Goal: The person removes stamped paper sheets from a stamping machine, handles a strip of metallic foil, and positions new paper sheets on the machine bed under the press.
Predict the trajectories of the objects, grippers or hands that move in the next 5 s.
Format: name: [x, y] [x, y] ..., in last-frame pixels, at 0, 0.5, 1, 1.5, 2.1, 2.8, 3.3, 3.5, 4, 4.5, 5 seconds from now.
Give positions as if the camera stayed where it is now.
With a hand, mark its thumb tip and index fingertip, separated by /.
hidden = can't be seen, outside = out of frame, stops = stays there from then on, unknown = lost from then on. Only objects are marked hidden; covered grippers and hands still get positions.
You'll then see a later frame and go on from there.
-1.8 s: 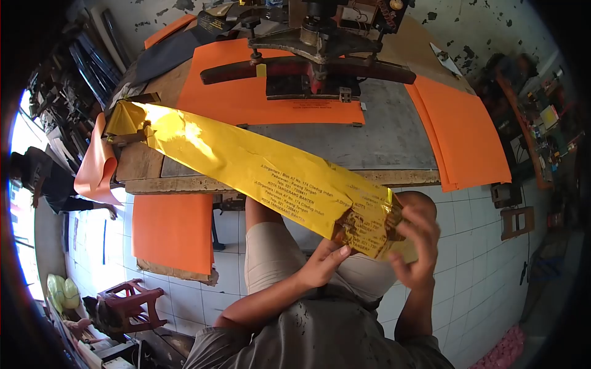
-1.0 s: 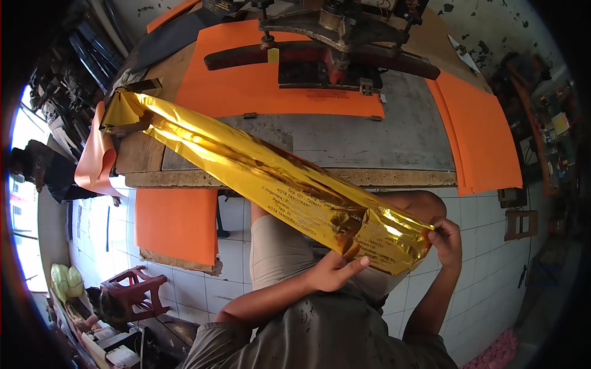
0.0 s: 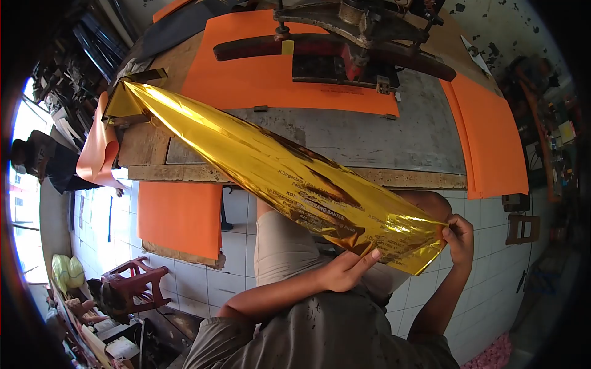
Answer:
gold metallic foil strip: [291, 180] [292, 179] [293, 179] [287, 197] [286, 202] [285, 202] [299, 197] [298, 194] [299, 195] [316, 215] [344, 204]
left hand: [374, 252]/[368, 263] [375, 255]/[373, 261] [374, 256]/[376, 257] [282, 239]/[269, 205] [249, 215]/[236, 194] [251, 205]/[241, 199] [274, 168]/[269, 142] [250, 159]/[246, 136] [222, 148]/[219, 142] [215, 179]/[207, 181] [208, 177]/[203, 182]
right hand: [445, 228]/[446, 231] [449, 229]/[449, 232] [448, 231]/[449, 234] [418, 248]/[420, 246] [422, 246]/[427, 245] [439, 255]/[439, 256] [444, 259]/[445, 256] [445, 253]/[448, 251] [455, 245]/[459, 245] [478, 230]/[482, 231] [488, 194]/[491, 198]

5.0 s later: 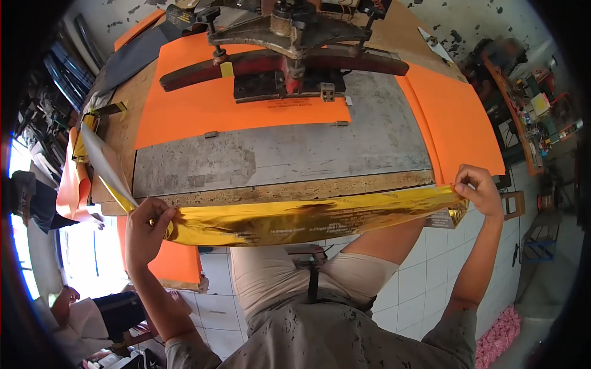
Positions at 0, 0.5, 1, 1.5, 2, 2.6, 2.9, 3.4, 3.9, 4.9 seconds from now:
gold metallic foil strip: [295, 221] [297, 205] [284, 167] [274, 169] [268, 168] [276, 174] [273, 181] [266, 183] [269, 180] [266, 173]
left hand: [169, 209]/[165, 214] [143, 219]/[141, 223] [157, 219]/[155, 226] [162, 218]/[160, 226] [157, 214]/[146, 206] [321, 220]/[309, 182] [334, 216]/[316, 182] [334, 211]/[314, 177] [336, 210]/[315, 175] [297, 269]/[295, 253]
right hand: [456, 186]/[460, 189] [447, 146]/[451, 151] [383, 76]/[392, 70] [372, 66]/[369, 60] [365, 72]/[364, 65] [363, 72]/[359, 63] [362, 71]/[357, 61] [358, 62]/[354, 57] [360, 60]/[364, 59] [423, 71]/[422, 67]

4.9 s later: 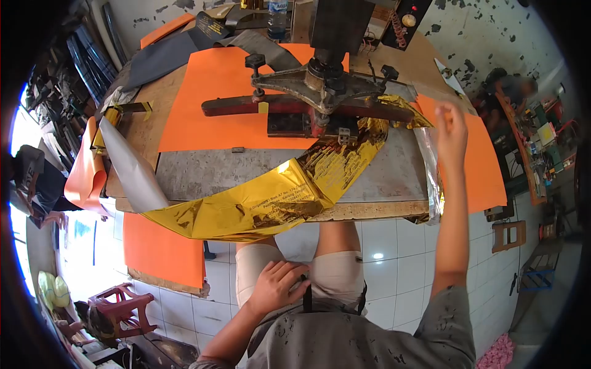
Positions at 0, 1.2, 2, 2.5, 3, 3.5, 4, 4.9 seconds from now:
gold metallic foil strip: [286, 192] [287, 194] [306, 231] [303, 291] [305, 320] [297, 313] [283, 316] [283, 316]
left hand: [306, 283]/[305, 268] [292, 266]/[296, 258] [339, 286]/[351, 264] [290, 332]/[295, 314] [312, 349]/[323, 326] [269, 322]/[264, 301] [181, 266]/[171, 269] [176, 128]/[164, 123]
right hand: [436, 110]/[436, 106] [392, 161]/[395, 144] [365, 302]/[365, 288] [359, 265]/[372, 243] [322, 284]/[317, 261] [366, 302]/[359, 295] [383, 224]/[385, 211] [352, 138]/[361, 131]

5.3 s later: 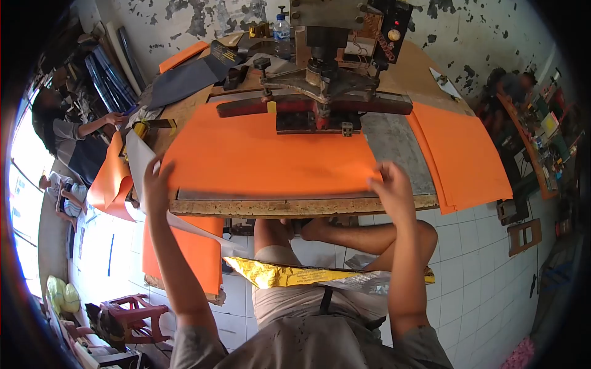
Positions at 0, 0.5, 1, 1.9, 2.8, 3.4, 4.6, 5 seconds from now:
stamped orange sheet: [272, 152] [276, 181] [281, 189] [277, 194] [278, 176] [311, 221] [463, 155] [463, 155]
left hand: [170, 163]/[163, 153] [266, 256]/[272, 241] [303, 236]/[307, 237] [245, 248]/[217, 242] [210, 223]/[202, 219] [207, 258]/[207, 245] [209, 277]/[202, 270] [219, 258]/[209, 251]
right hand: [368, 181]/[373, 171] [360, 248]/[363, 229] [361, 253]/[363, 235] [373, 228]/[373, 221] [392, 184]/[381, 199] [414, 237]/[414, 207] [470, 188]/[472, 173] [468, 187]/[473, 175]

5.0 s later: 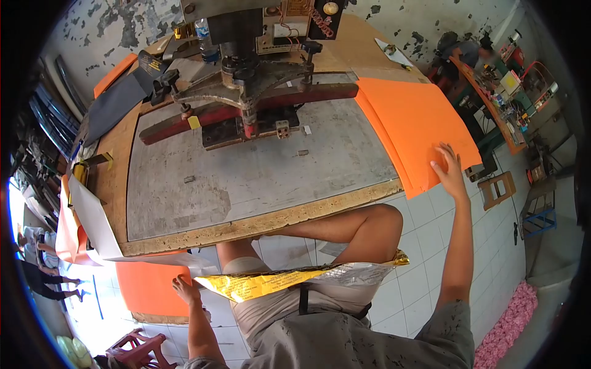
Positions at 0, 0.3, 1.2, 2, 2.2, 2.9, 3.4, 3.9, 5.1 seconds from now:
blank orange sheet: [153, 288] [153, 289] [152, 290] [145, 294] [106, 318] [180, 275] [239, 230] [290, 368] [312, 366]
left hand: [191, 280]/[179, 275] [177, 282]/[178, 288] [144, 296]/[151, 293] [131, 317]/[127, 314] [122, 333]/[119, 325] [146, 314]/[142, 297] [127, 232]/[130, 222] [158, 354]/[169, 353] [331, 300]/[319, 247]
right hand: [434, 164]/[438, 150] [386, 219]/[395, 198] [228, 324]/[220, 316] [195, 335]/[182, 323] [162, 346]/[139, 320] [194, 250]/[177, 231] [384, 144]/[377, 136] [441, 281]/[437, 277] [447, 322]/[449, 320]

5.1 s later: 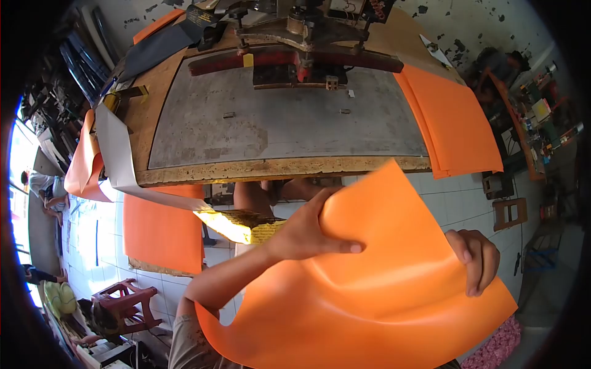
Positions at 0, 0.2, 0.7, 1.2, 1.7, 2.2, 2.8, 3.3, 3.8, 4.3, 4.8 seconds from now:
blank orange sheet: [356, 291] [361, 273] [361, 260] [388, 285] [375, 269] [283, 167] [256, 112] [235, 101] [232, 97] [235, 94] [236, 91]
left hand: [360, 247]/[352, 194] [349, 220]/[350, 213] [353, 232]/[347, 201] [276, 308]/[298, 277] [215, 310]/[214, 301] [175, 119]/[172, 119] [173, 59]/[172, 56] [172, 50]/[171, 49] [170, 46]/[173, 44] [170, 99]/[169, 89] [209, 129]/[208, 112]
right hand: [477, 280]/[474, 285] [485, 255]/[482, 271] [488, 244]/[482, 265] [507, 256]/[502, 245] [518, 214]/[508, 200] [389, 120]/[385, 113] [352, 67]/[349, 58] [337, 46]/[335, 30] [334, 45]/[333, 27] [364, 95]/[362, 82] [357, 120]/[355, 99]

